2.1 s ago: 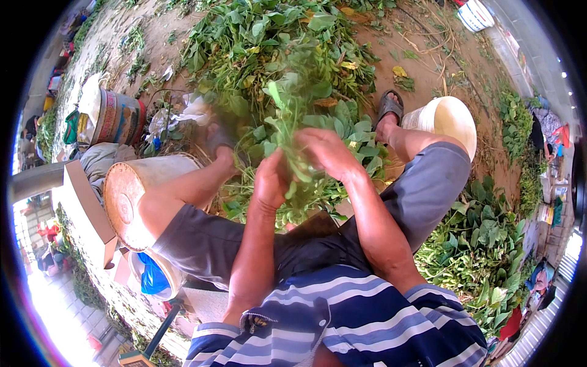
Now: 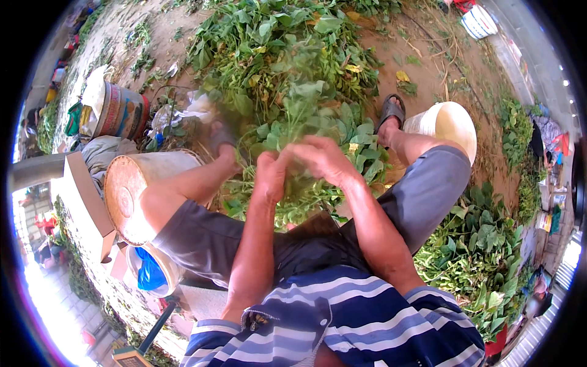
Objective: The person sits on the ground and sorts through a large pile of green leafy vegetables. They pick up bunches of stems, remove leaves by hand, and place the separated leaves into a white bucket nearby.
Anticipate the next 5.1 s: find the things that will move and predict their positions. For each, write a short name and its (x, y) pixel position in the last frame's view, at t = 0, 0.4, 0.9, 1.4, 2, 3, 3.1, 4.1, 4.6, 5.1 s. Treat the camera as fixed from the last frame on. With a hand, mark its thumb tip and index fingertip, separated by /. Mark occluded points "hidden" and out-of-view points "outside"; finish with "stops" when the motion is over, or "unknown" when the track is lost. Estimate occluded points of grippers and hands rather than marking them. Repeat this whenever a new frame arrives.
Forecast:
leafy green bean stalk: (295, 119) (307, 127) (316, 117) (300, 91) hidden hidden hidden hidden hidden hidden
left hand: (292, 149)/(295, 157) (292, 153)/(292, 158) (276, 153)/(280, 152) (304, 151)/(289, 156) (282, 211)/(278, 200) (297, 159)/(293, 156) (305, 162)/(300, 157) (340, 189)/(341, 175) (241, 116)/(241, 116) (221, 93)/(217, 91)
right hand: (299, 145)/(305, 156) (296, 152)/(301, 166) (297, 160)/(299, 177) (494, 145)/(488, 144) (455, 121)/(449, 124) (411, 106)/(408, 111) (410, 106)/(407, 111) (393, 115)/(394, 121) (390, 104)/(396, 119) (386, 115)/(393, 116)

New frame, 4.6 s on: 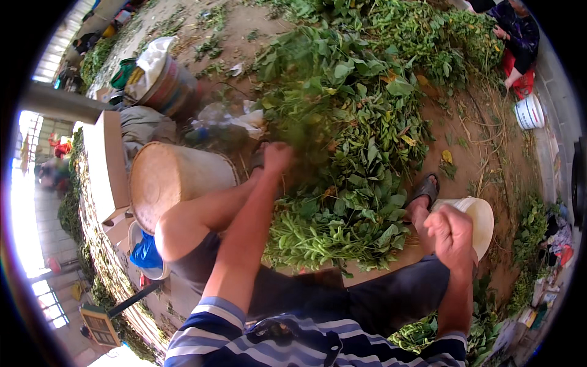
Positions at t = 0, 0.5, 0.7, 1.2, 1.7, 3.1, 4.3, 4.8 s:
leafy green bean stalk with pods: (307, 106) (308, 100) (308, 82) (340, 139) (350, 153) (324, 174) (332, 182) (343, 182)
left hand: (290, 149)/(290, 148) (277, 117)/(274, 113) (276, 99)/(277, 104) (354, 210)/(361, 213) (331, 219)/(343, 213) (327, 216)/(328, 211) (334, 226)/(334, 221) (331, 224)/(333, 224)
right hand: (435, 213)/(434, 225) (426, 214)/(432, 217) (428, 216)/(433, 218) (385, 239)/(386, 243) (341, 224)/(336, 223) (339, 221)/(336, 218) (344, 227)/(342, 227) (335, 227)/(336, 230)

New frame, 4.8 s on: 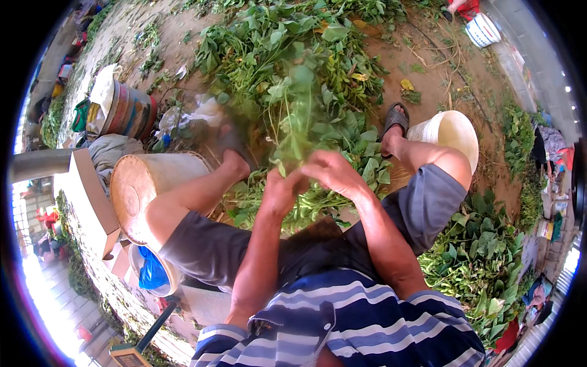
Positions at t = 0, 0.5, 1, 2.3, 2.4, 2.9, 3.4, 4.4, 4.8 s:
leafy green bean stalk with pods: (295, 119) (281, 112) (255, 120) (276, 103) (279, 101) (284, 111) (290, 109) (287, 124) (282, 119)
left hand: (302, 167)/(304, 168) (284, 157)/(293, 151) (290, 159)/(290, 151) (306, 166)/(305, 151) (307, 165)/(305, 150) (308, 168)/(307, 157) (307, 166)/(307, 160) (299, 160)/(302, 164) (294, 158)/(302, 158)
right hand: (305, 168)/(309, 172) (305, 172)/(303, 166) (301, 171)/(303, 171) (308, 154)/(309, 162) (309, 155)/(312, 165) (311, 156)/(310, 159) (314, 160)/(316, 163) (306, 166)/(310, 173) (307, 167)/(305, 170)

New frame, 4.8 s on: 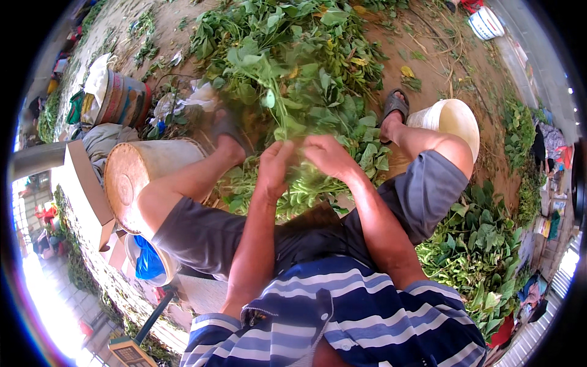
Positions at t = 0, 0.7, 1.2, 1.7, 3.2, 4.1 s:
leafy green bean stalk with pods: (278, 101) (272, 114) (257, 90) (302, 79) (283, 92) (291, 85)
left hand: (290, 141)/(299, 141) (277, 135)/(280, 132) (277, 134)/(286, 129) (295, 143)/(298, 134) (294, 145)/(299, 153) (295, 150)/(296, 146)
right hand: (304, 151)/(302, 153) (295, 141)/(294, 132) (302, 139)/(302, 138) (303, 137)/(301, 139) (300, 141)/(295, 152) (306, 143)/(310, 139)

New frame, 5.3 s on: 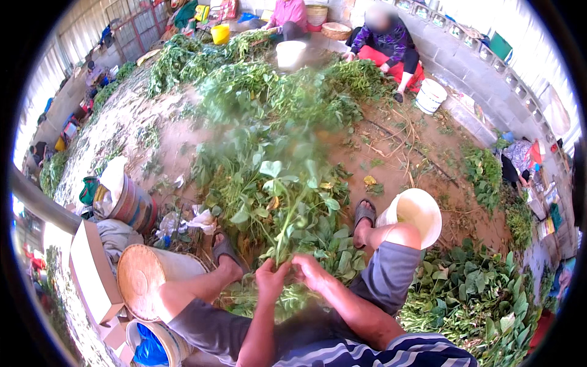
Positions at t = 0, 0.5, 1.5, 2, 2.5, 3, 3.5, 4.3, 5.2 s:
leafy green bean stalk with pods: (288, 216) (267, 229) (263, 216) (276, 223) (271, 223) (276, 225) (262, 234) stops
left hand: (288, 261)/(286, 262) (278, 262)/(282, 264) (271, 257)/(273, 259) (279, 261)/(280, 256) (274, 259)/(277, 257) (281, 265)/(282, 260) (263, 262)/(267, 260) (271, 259)/(275, 259) (273, 260)/(278, 259)

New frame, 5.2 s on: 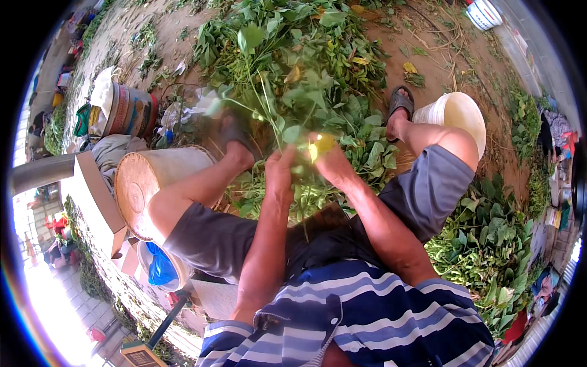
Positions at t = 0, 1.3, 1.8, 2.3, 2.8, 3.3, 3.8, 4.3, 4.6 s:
leafy green bean stalk with pods: (277, 112) (274, 116) (257, 119) (281, 113) (284, 114) (276, 120) (274, 120) (272, 123) (270, 122)
left hand: (291, 145)/(298, 144) (296, 143)/(300, 142) (279, 140)/(279, 137) (300, 145)/(301, 137) (302, 147)/(302, 141) (291, 143)/(297, 140) (287, 141)/(291, 138) stops
right hand: (302, 149)/(304, 152) (306, 149)/(303, 152) (328, 122)/(322, 132) (310, 137)/(315, 147) (312, 141)/(318, 147) (298, 151)/(295, 152) (304, 156)/(308, 166) (307, 137)/(300, 144) (306, 139)/(299, 147)

